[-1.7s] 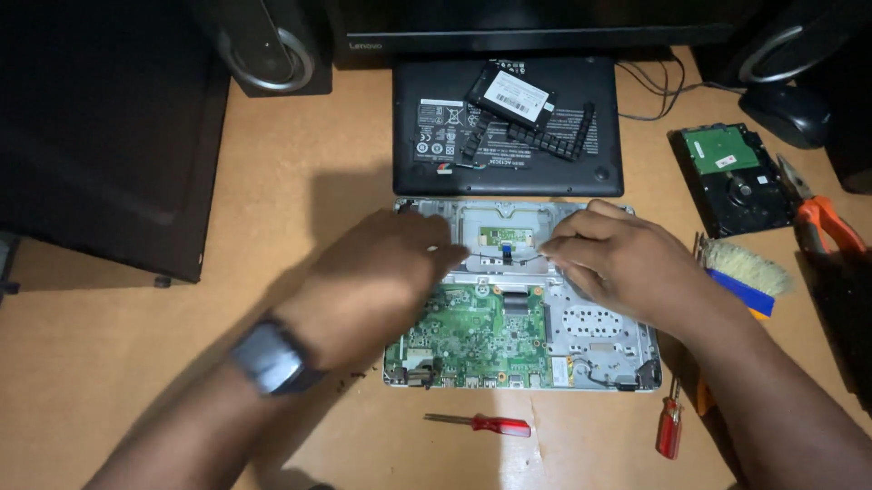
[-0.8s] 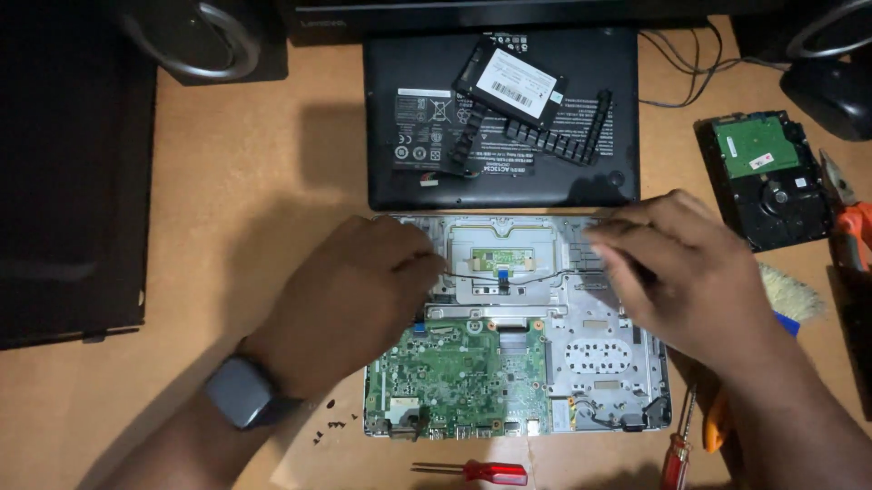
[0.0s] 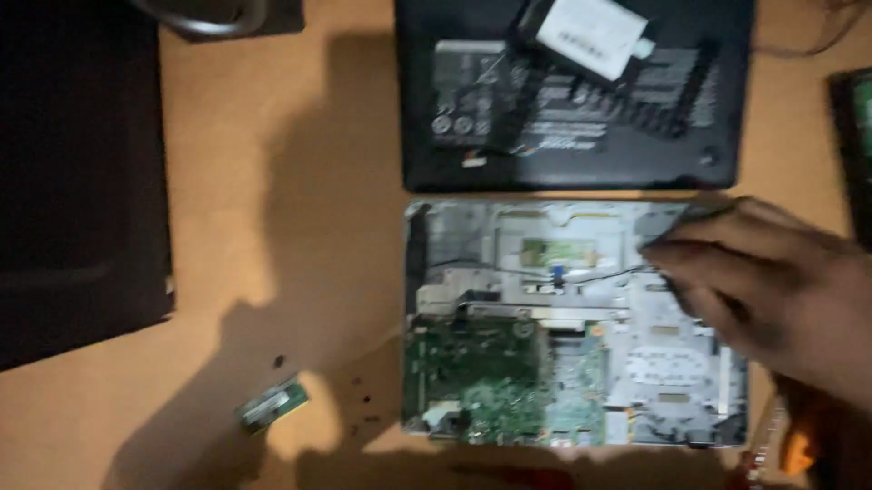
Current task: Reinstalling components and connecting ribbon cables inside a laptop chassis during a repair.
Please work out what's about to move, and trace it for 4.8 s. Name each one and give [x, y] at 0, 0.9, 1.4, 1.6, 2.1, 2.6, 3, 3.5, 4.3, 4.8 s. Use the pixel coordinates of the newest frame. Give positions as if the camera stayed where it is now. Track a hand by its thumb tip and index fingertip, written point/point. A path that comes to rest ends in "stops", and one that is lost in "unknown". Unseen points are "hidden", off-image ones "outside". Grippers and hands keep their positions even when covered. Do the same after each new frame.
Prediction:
thin black speaker cable: [559, 280] [470, 264] [448, 268] [449, 269] [458, 272] [465, 269] [459, 268] [460, 269] [491, 277] [503, 279]
left hand: outside [409, 282]/[415, 264] [397, 282]/[411, 261] [386, 285]/[404, 263] [405, 286]/[397, 295] [401, 288]/[403, 302] [403, 290]/[411, 297] [406, 294]/[416, 303] [410, 283]/[418, 294] [459, 308]/[449, 278]
right hand: [679, 278]/[640, 259] [499, 287]/[480, 258] [461, 283]/[468, 269] [465, 283]/[469, 270] [478, 292]/[485, 284] [492, 287]/[499, 282] [486, 292]/[479, 272] [471, 277]/[482, 271] [519, 272]/[502, 259] [544, 300]/[508, 253]

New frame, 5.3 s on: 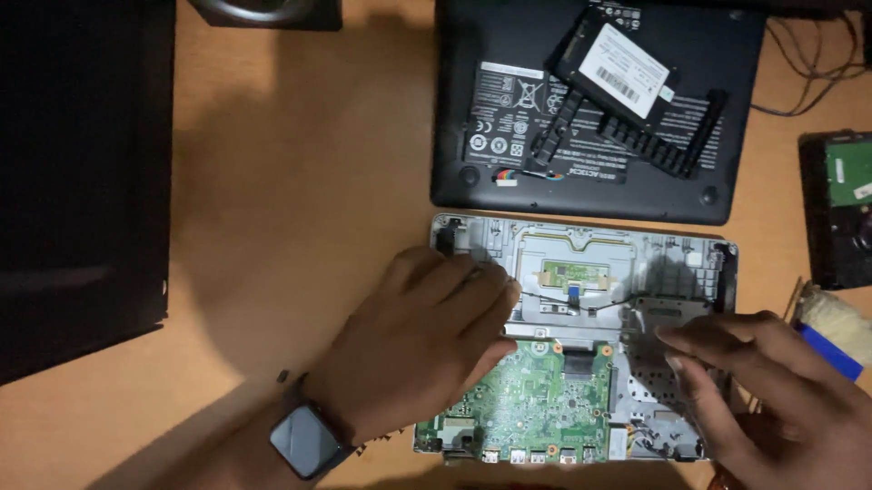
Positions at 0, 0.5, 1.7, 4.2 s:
thin black speaker cable: [572, 304] [574, 304] [579, 300] [569, 321]
left hand: [514, 346]/[509, 294] [525, 381]/[533, 311] [539, 374]/[535, 294] [278, 451]/[300, 424]
right hand: [686, 367]/[663, 332] [640, 344]/[617, 309] [652, 340]/[629, 303] outside

